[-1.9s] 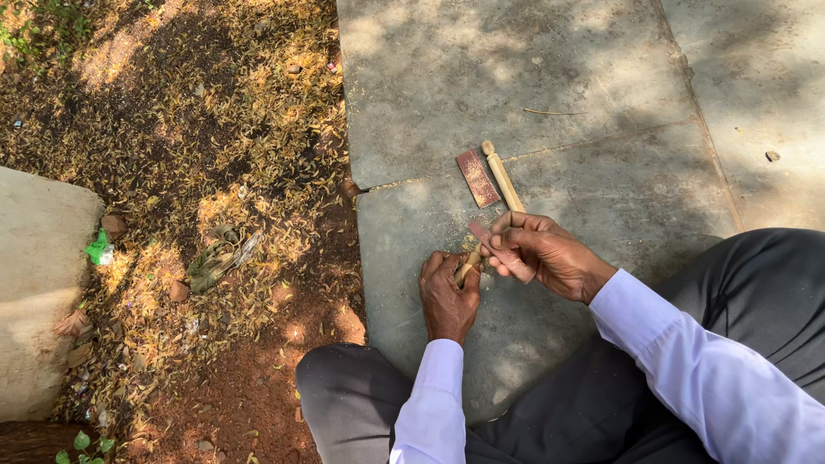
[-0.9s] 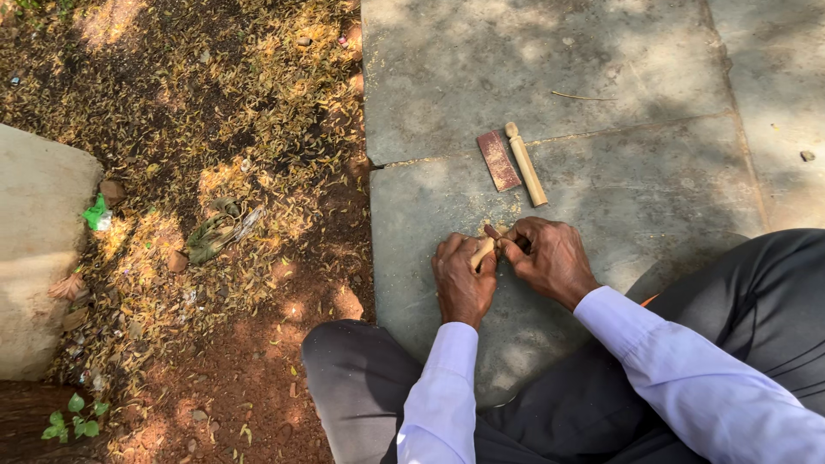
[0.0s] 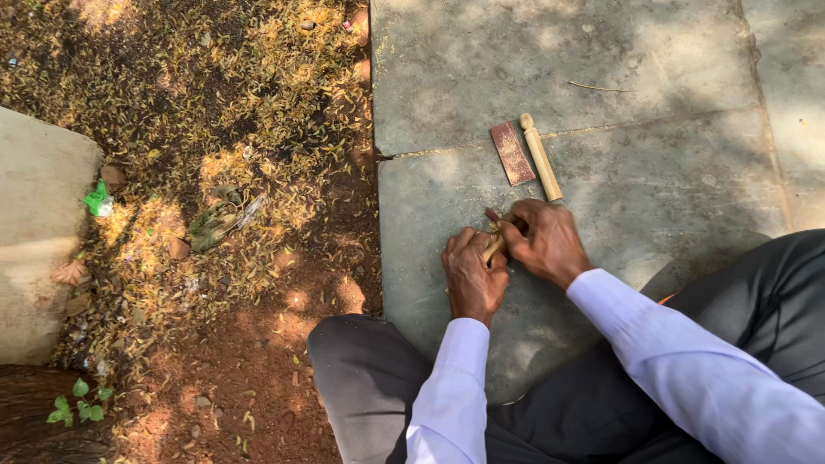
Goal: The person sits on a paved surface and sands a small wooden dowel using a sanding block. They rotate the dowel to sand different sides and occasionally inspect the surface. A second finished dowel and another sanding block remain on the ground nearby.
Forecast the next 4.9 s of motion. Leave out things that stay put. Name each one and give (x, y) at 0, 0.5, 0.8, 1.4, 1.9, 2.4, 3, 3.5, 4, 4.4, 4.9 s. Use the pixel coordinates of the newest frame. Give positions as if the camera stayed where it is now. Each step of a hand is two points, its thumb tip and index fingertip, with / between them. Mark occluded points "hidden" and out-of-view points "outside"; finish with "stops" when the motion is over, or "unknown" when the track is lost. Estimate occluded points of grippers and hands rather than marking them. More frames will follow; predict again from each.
carved wooden dowel: (491, 250) (492, 250) (493, 248) (490, 250) (493, 247) (478, 239) (508, 267) (511, 257) (497, 253) (510, 250) (499, 250)
folded red sandpaper with green backing: (500, 222) (507, 235) (504, 229) (500, 223) (508, 225) (549, 203) (545, 271) (540, 259) (534, 255) (543, 252) (536, 251)
left hand: (500, 256)/(495, 242) (501, 256)/(493, 240) (501, 256)/(493, 242) (501, 254)/(494, 237) (503, 254)/(495, 237) (489, 237)/(478, 235) (511, 266)/(508, 253) (514, 254)/(517, 248) (508, 249)/(503, 240) (516, 249)/(507, 236) (501, 244)/(501, 237)
right hand: (514, 232)/(517, 230) (516, 233)/(524, 233) (514, 232)/(520, 231) (504, 225)/(511, 220) (510, 230)/(519, 228) (550, 191)/(542, 183) (541, 251)/(524, 258) (538, 243)/(523, 249) (539, 239)/(524, 245) (539, 239)/(523, 242) (540, 238)/(522, 239)

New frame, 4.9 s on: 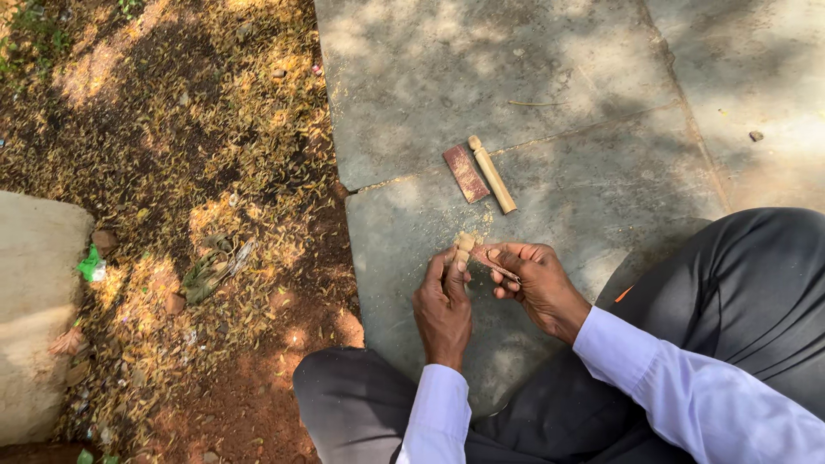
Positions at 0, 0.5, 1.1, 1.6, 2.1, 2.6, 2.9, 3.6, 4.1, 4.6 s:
carved wooden dowel: (459, 266) (470, 270) (473, 268) (462, 267) (475, 269) (473, 265) (473, 267) (483, 268) (467, 280) (452, 284)
folded red sandpaper with green backing: (495, 262) (498, 262) (499, 261) (496, 265) (498, 261) (502, 260) (502, 261) (505, 258) (505, 239) (491, 228)
left hand: (459, 261)/(461, 253) (467, 262)/(470, 245) (472, 262)/(475, 249) (466, 260)/(463, 252) (475, 262)/(473, 253) (477, 261)/(473, 254) (478, 263)/(474, 255) (481, 262)/(480, 255) (454, 259)/(469, 250) (449, 256)/(454, 251)
right hand: (497, 249)/(482, 252) (494, 249)/(482, 255) (498, 249)/(486, 254) (495, 252)/(484, 255) (497, 250)/(484, 253) (501, 251)/(488, 251) (500, 251)/(491, 253) (501, 248)/(489, 250) (507, 228)/(492, 228) (489, 227)/(488, 240)

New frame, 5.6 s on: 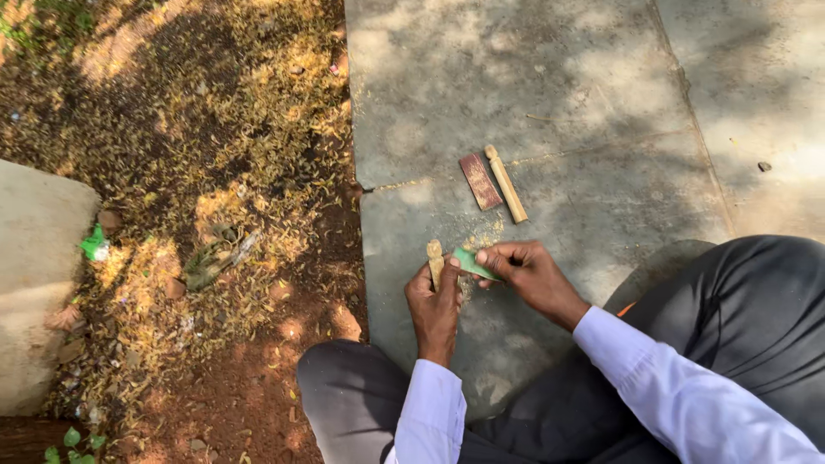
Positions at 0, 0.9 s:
folded red sandpaper with green backing: (476, 264) (475, 245)
right hand: (482, 258)/(472, 265) (519, 256)/(486, 260)

